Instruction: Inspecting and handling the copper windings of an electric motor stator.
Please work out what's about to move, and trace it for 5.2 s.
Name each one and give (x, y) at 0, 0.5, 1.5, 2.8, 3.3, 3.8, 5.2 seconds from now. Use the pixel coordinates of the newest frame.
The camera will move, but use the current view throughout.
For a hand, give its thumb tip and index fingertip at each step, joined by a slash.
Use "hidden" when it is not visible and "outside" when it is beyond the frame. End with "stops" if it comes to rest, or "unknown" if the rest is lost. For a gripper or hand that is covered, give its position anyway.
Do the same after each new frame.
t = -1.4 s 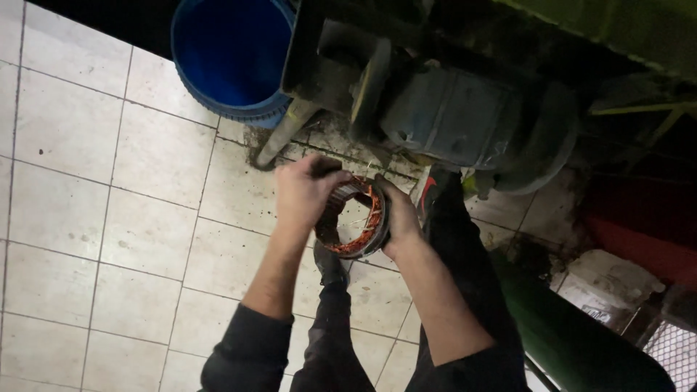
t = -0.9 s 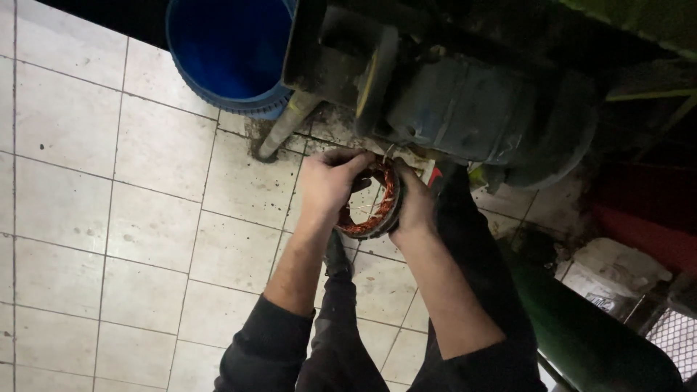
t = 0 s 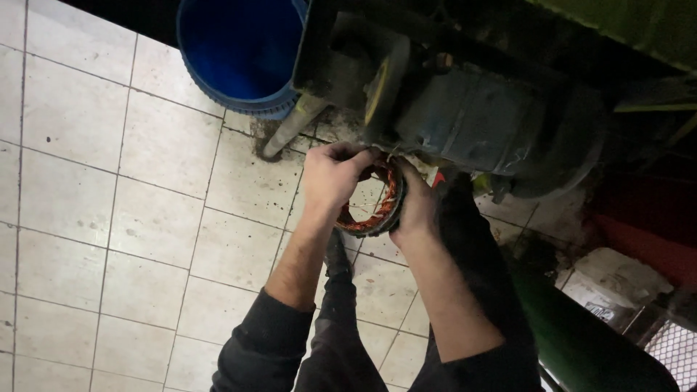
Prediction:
motor stator with copper windings: (368, 198) (374, 200) (381, 204) (374, 201) (378, 204) (383, 210) (348, 191)
left hand: (369, 152)/(366, 154) (373, 155)/(369, 156) (371, 154)/(367, 150) (375, 151)/(369, 148) (381, 158)/(372, 157) (372, 162)/(368, 163) (355, 163)/(345, 160)
right hand: (406, 162)/(387, 155) (412, 164)/(391, 155) (409, 162)/(387, 157) (397, 162)/(375, 159) (403, 167)/(381, 164) (407, 168)/(388, 179) (388, 182)/(354, 167)

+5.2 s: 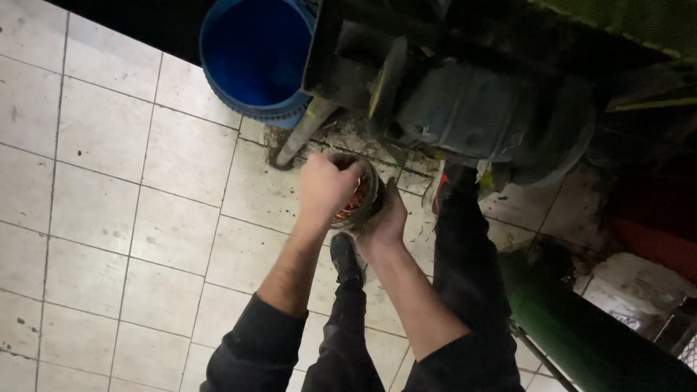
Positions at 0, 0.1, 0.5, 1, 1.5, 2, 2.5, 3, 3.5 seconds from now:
motor stator with copper windings: (354, 192) (352, 193) (347, 178) (319, 172) (316, 170) (317, 168) (341, 188) (349, 199) (345, 200)
left hand: (360, 164)/(350, 162) (361, 165)/(352, 162) (379, 174)/(372, 170) (357, 158)/(348, 163) (360, 156)/(351, 157) (360, 159)/(350, 161) (341, 165)/(332, 158) (343, 174)/(337, 159) (370, 178)/(361, 165)
right hand: (391, 183)/(360, 171) (393, 186)/(357, 176) (390, 195)/(359, 178) (358, 185)/(332, 171) (360, 182)/(341, 163) (355, 176)/(334, 159) (375, 176)/(344, 166) (385, 180)/(352, 173) (385, 176)/(357, 175)

